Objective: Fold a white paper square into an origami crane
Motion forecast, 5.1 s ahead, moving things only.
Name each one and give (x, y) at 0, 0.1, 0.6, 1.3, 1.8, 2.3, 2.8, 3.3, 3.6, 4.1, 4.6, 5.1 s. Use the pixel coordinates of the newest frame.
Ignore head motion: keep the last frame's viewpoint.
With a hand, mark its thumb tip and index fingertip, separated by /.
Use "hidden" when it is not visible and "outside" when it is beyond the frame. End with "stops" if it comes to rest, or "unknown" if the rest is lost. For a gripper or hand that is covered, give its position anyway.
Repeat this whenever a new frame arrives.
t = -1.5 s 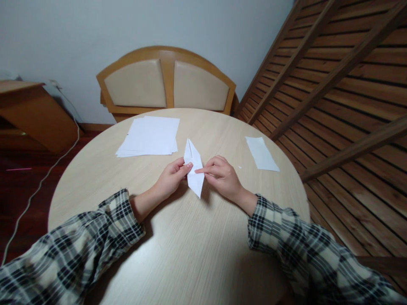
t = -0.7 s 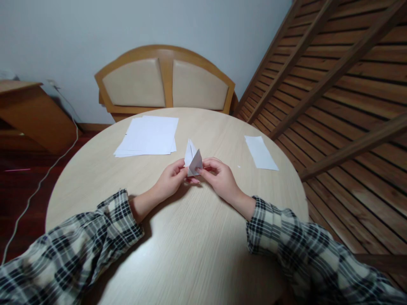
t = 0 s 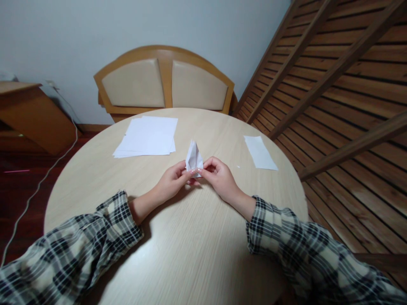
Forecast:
white folded origami paper: (194, 161) (194, 161) (194, 162) (199, 171) (201, 180) (202, 178) (193, 161) (192, 158) (195, 157) (194, 157) (199, 156) (198, 157)
left hand: (197, 171)/(196, 172) (196, 171)/(197, 172) (197, 171)/(197, 172) (199, 173)/(200, 184) (200, 179)/(197, 193) (204, 189)/(196, 197) (197, 171)/(191, 181) (195, 166)/(194, 183) (196, 169)/(191, 182) (196, 168)/(190, 182) (196, 170)/(192, 184) (195, 168)/(194, 177)
right hand: (196, 169)/(204, 170) (196, 169)/(203, 171) (198, 167)/(205, 170) (197, 167)/(200, 173) (201, 162)/(205, 174) (206, 158)/(209, 173) (194, 169)/(199, 175) (192, 170)/(197, 182) (195, 168)/(201, 181) (193, 172)/(198, 179) (197, 168)/(198, 172) (194, 172)/(195, 175)

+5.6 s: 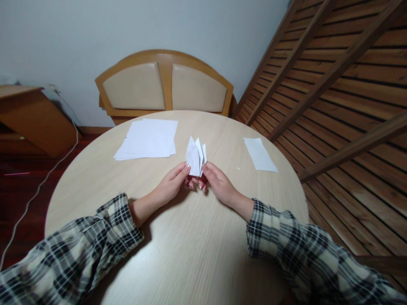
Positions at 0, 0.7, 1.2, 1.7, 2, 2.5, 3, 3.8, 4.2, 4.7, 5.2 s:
white folded origami paper: (196, 158) (196, 158) (199, 161) (196, 165) (193, 164) (195, 161) (196, 161) (189, 164) (188, 165) (190, 164) (192, 163)
left hand: (193, 167)/(196, 177) (192, 166)/(195, 176) (195, 172)/(188, 167) (202, 181)/(196, 173) (199, 177)/(195, 173) (193, 170)/(191, 173) (193, 169)/(192, 168) (199, 174)/(196, 179) (199, 175)/(197, 170) (199, 180)/(198, 170) (198, 176)/(196, 168)
right hand: (201, 165)/(198, 176) (199, 169)/(198, 177) (200, 172)/(201, 175) (198, 174)/(203, 176) (195, 176)/(197, 174) (197, 170)/(198, 172) (196, 169)/(198, 178) (197, 170)/(194, 165) (198, 170)/(194, 164) (197, 170)/(196, 167) (198, 169)/(197, 166)

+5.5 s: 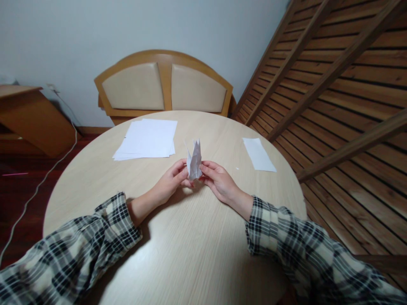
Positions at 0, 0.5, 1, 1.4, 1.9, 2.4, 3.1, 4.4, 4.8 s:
left hand: (191, 170)/(195, 165) (193, 170)/(192, 172) (190, 169)/(182, 163) (188, 166)/(190, 170) (196, 173)/(194, 168) (192, 169)/(194, 169) (192, 170)/(191, 173) (198, 178)/(197, 176) (199, 181)/(199, 177)
right hand: (199, 166)/(197, 165) (198, 166)/(200, 165) (198, 166)/(195, 167) (197, 167)/(199, 166) (197, 166)/(199, 166) (198, 164)/(197, 167) (196, 170)/(199, 163) (196, 167)/(199, 171) (197, 169)/(202, 173)

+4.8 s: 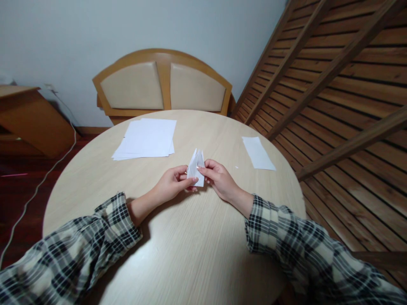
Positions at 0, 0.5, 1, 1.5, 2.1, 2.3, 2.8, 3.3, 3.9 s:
white folded origami paper: (196, 169) (200, 175) (202, 177) (198, 168) (198, 170) (196, 168) (193, 165) stops
left hand: (199, 180)/(199, 176) (202, 186)/(200, 183) (202, 190)/(202, 190) (200, 184)/(198, 183) (200, 184)/(197, 185) (199, 181)/(196, 182) (195, 178)/(195, 174) (194, 175)/(194, 175) (192, 173)/(194, 176)
right hand: (197, 168)/(202, 172) (199, 164)/(201, 168) (205, 157)/(210, 172) (201, 166)/(202, 149) (207, 160)/(206, 160) (205, 163)/(203, 164) (199, 173)/(195, 176) (199, 176)/(193, 178) (200, 176)/(193, 175)

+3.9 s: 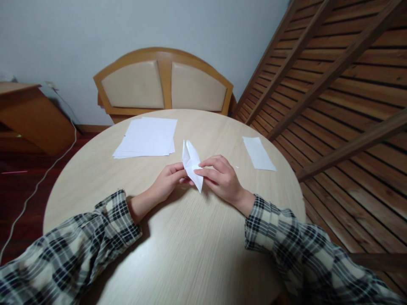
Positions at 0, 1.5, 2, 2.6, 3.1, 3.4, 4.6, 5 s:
right hand: (201, 175)/(193, 174) (203, 176)/(190, 172) (194, 170)/(199, 173) (196, 169)/(194, 173) (197, 168)/(199, 178) (198, 165)/(203, 177) (196, 170)/(195, 170) (200, 167)/(206, 157)

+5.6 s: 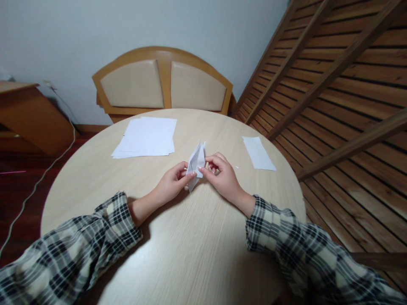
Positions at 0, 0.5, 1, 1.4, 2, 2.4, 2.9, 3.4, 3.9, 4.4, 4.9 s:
white folded origami paper: (196, 165) (196, 167) (196, 168) (194, 166) (192, 164) (197, 168) (197, 169) (197, 170) (197, 170) (199, 173) (197, 170)
left hand: (198, 174)/(194, 175) (195, 172)/(197, 175) (195, 172)/(198, 173) (192, 170)/(196, 168) (192, 164)/(194, 169) (194, 170)/(193, 177) (194, 170)/(194, 178) (199, 174)/(197, 180) (202, 179)/(198, 181) (203, 182)/(202, 183) (197, 172)/(195, 181)
right hand: (199, 167)/(202, 165) (206, 170)/(200, 171) (204, 171)/(192, 171) (201, 176)/(191, 172) (204, 175)/(190, 166) (199, 165)/(201, 174) (197, 168)/(199, 177) (198, 167)/(203, 177) (201, 164)/(201, 176) (194, 173)/(195, 174) (198, 166)/(201, 175)

